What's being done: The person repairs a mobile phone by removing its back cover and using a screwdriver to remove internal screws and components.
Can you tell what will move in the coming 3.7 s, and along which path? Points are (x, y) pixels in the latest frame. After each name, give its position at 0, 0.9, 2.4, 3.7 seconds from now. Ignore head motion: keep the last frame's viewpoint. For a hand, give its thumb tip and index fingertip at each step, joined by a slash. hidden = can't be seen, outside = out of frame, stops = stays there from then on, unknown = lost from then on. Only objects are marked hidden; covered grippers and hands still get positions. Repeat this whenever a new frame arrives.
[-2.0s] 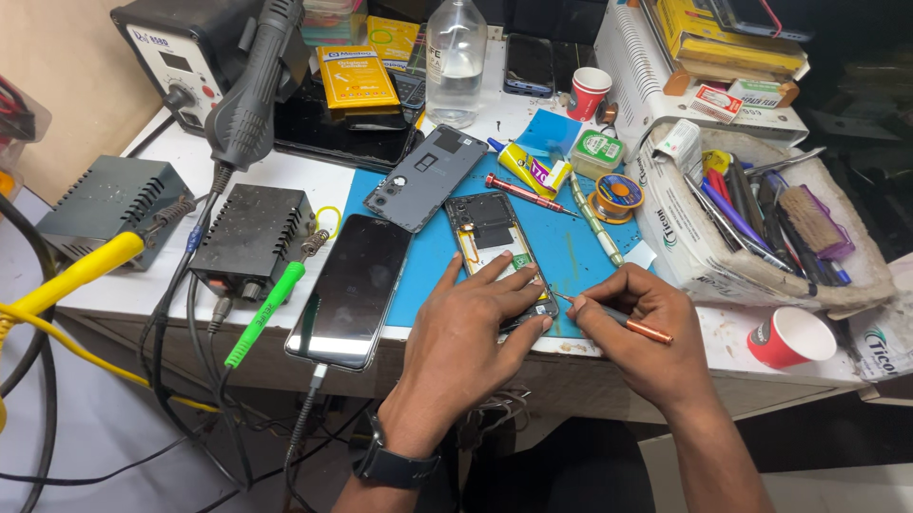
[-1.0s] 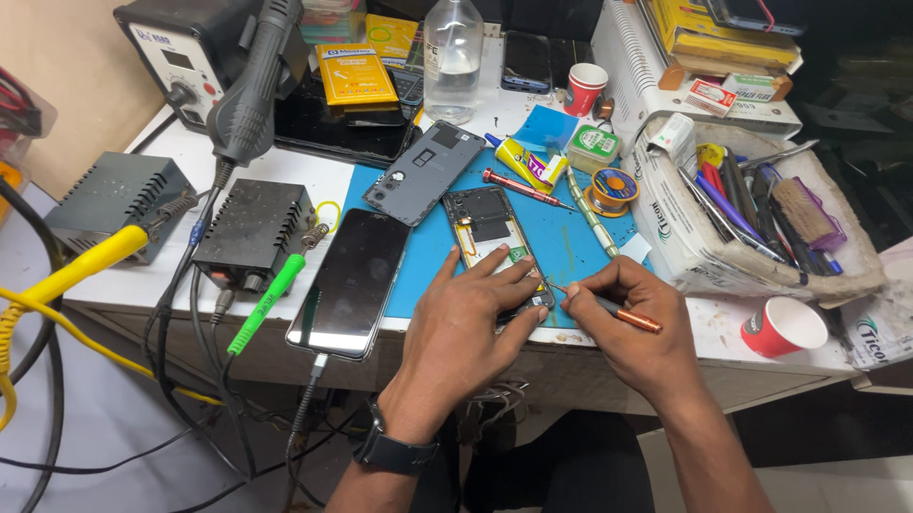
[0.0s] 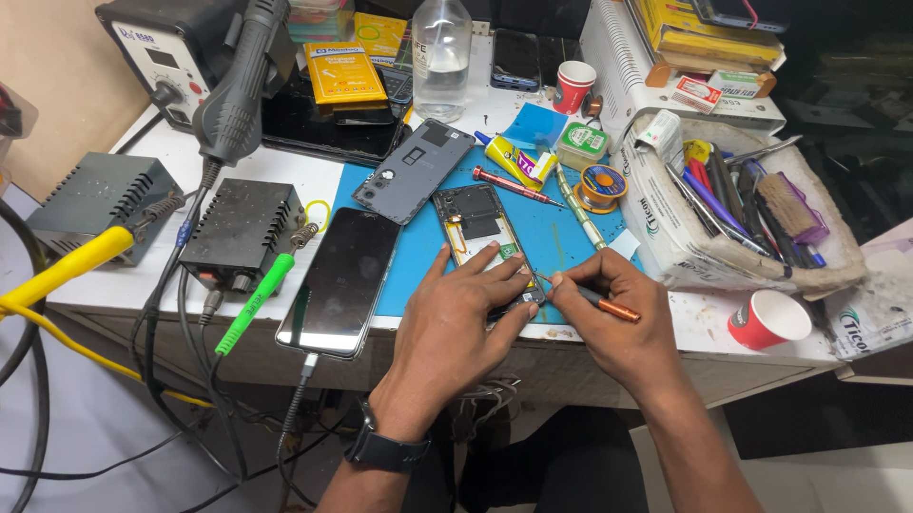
orange-handled precision screwdriver: (592, 296) (593, 295) (550, 324) (570, 292)
opened phone with exposed internals: (486, 248) (487, 248) (430, 279) (496, 252)
left hand: (531, 312)/(530, 281) (531, 314)/(530, 288) (467, 321)/(476, 298) (541, 320)/(539, 291)
right hand: (558, 284)/(563, 287) (558, 281)/(564, 286) (521, 310)/(537, 317) (547, 282)/(554, 263)

